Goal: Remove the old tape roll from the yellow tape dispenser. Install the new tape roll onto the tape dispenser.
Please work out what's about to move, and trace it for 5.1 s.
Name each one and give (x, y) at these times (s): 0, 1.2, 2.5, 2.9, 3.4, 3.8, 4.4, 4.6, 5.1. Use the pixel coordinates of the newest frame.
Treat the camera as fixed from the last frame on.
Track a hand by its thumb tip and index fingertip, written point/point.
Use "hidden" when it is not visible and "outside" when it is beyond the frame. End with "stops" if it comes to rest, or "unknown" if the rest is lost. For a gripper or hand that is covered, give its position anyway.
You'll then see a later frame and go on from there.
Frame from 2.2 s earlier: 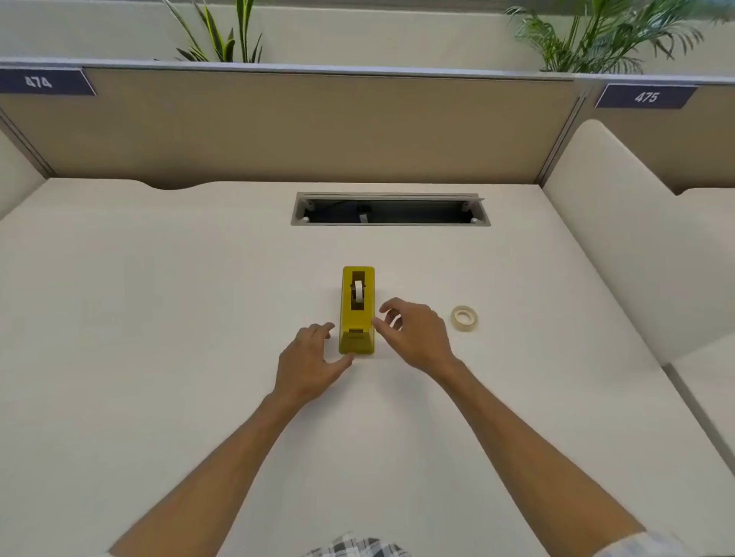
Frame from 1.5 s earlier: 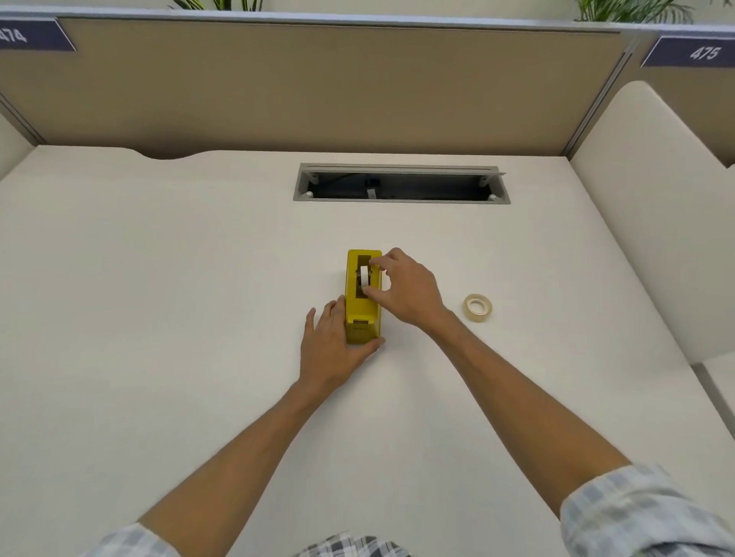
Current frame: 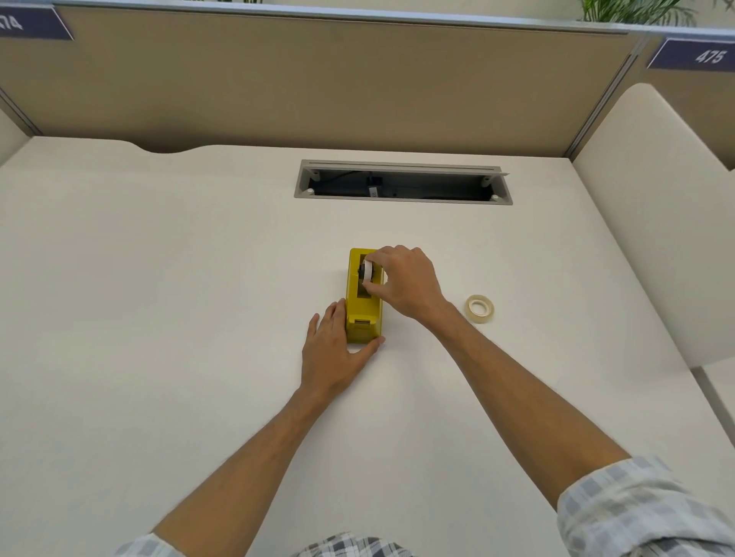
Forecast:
small white tape roll: (367, 271) (370, 295) (379, 349) (388, 343) (428, 349) stops
black dispenser spindle: (362, 272) (364, 295) (369, 351) (369, 343) (369, 335) stops
cream tape roll: (479, 308) (479, 308) (479, 308) (479, 308) (479, 308) (479, 308) (474, 307) (475, 307) (443, 309)
left hand: (382, 335)/(346, 301) (344, 345)/(331, 314) (357, 350)/(365, 340) (352, 343)/(362, 333) (352, 337)/(359, 325) stops
right hand: (361, 278)/(368, 260) (367, 309)/(369, 281) (378, 369)/(380, 332) (387, 358)/(389, 326) (420, 361)/(427, 338) (419, 364)/(428, 341) (473, 320)/(482, 292) (472, 316)/(477, 299) (438, 320)/(446, 297)

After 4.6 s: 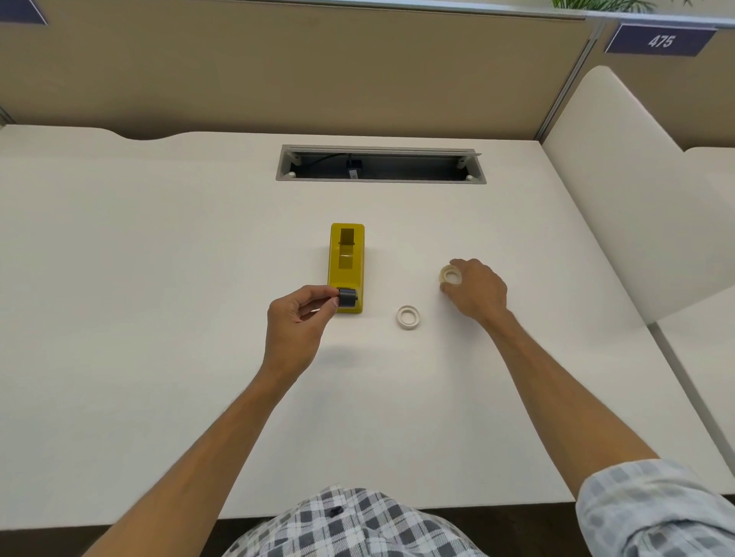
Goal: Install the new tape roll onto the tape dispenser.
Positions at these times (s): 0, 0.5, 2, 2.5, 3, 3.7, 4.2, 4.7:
black dispenser spindle: (347, 296) (350, 295) (363, 299) (354, 291) (345, 282) (343, 242) stops
cream tape roll: (451, 276) (419, 272) (356, 302) (345, 290) (340, 281) (346, 242) stops
left hand: (333, 301)/(337, 289) (336, 298)/(342, 287) (348, 296)/(353, 287) (335, 290)/(341, 279) (331, 283)/(332, 273) (337, 251)/(344, 232) (339, 241)/(343, 230) (340, 245)/(340, 233)
right hand: (448, 284)/(453, 269) (414, 282)/(421, 261) (353, 315)/(363, 275) (358, 290)/(354, 281) (346, 288)/(346, 275) (351, 247)/(350, 236) stops

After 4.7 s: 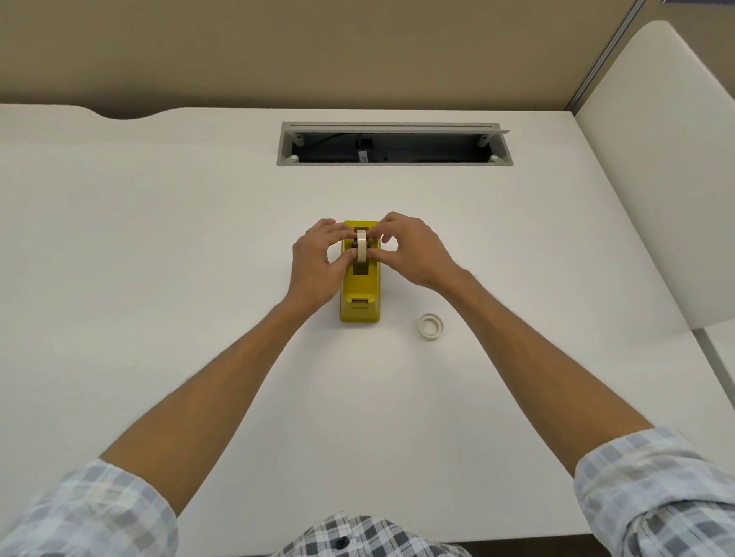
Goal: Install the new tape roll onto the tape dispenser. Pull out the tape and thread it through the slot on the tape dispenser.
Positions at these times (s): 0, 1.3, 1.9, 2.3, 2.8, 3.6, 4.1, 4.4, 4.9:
left hand: (354, 249)/(354, 233) (348, 263)/(347, 237) (365, 253)/(360, 228) (367, 259)/(360, 227) (367, 261)/(361, 232) (366, 255)/(360, 229) (366, 262)/(363, 236) (367, 255)/(362, 234) (366, 263)/(362, 231)
right hand: (364, 249)/(366, 237) (359, 264)/(361, 238) (365, 244)/(366, 240) stops

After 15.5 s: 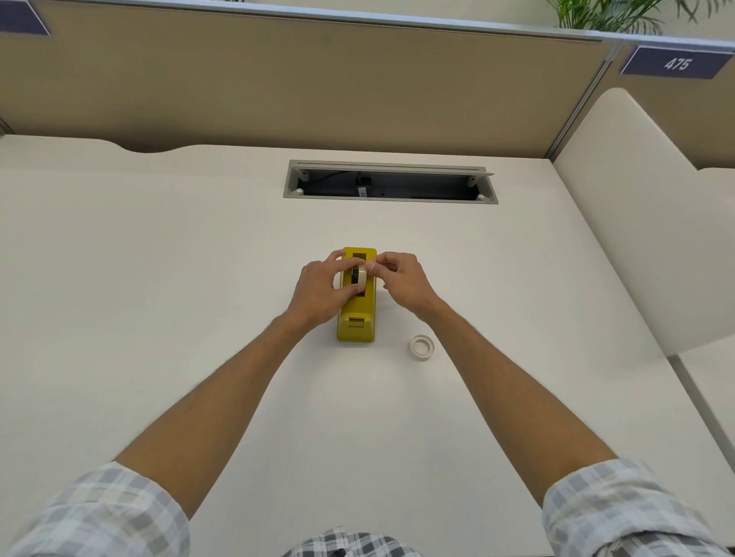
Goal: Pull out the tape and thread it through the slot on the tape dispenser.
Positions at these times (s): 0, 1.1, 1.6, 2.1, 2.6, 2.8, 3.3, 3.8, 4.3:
left hand: (366, 283)/(361, 258) (365, 285)/(363, 257) (363, 286)/(347, 242) (364, 281)/(359, 251) (363, 288)/(363, 262) stops
right hand: (369, 263)/(366, 270) (367, 262)/(366, 263) (367, 256)/(366, 255) (369, 256)/(369, 255) (368, 258)/(369, 257) (370, 256)/(370, 255) (372, 253)/(369, 251) (369, 257)/(369, 252) (366, 273)/(365, 274)

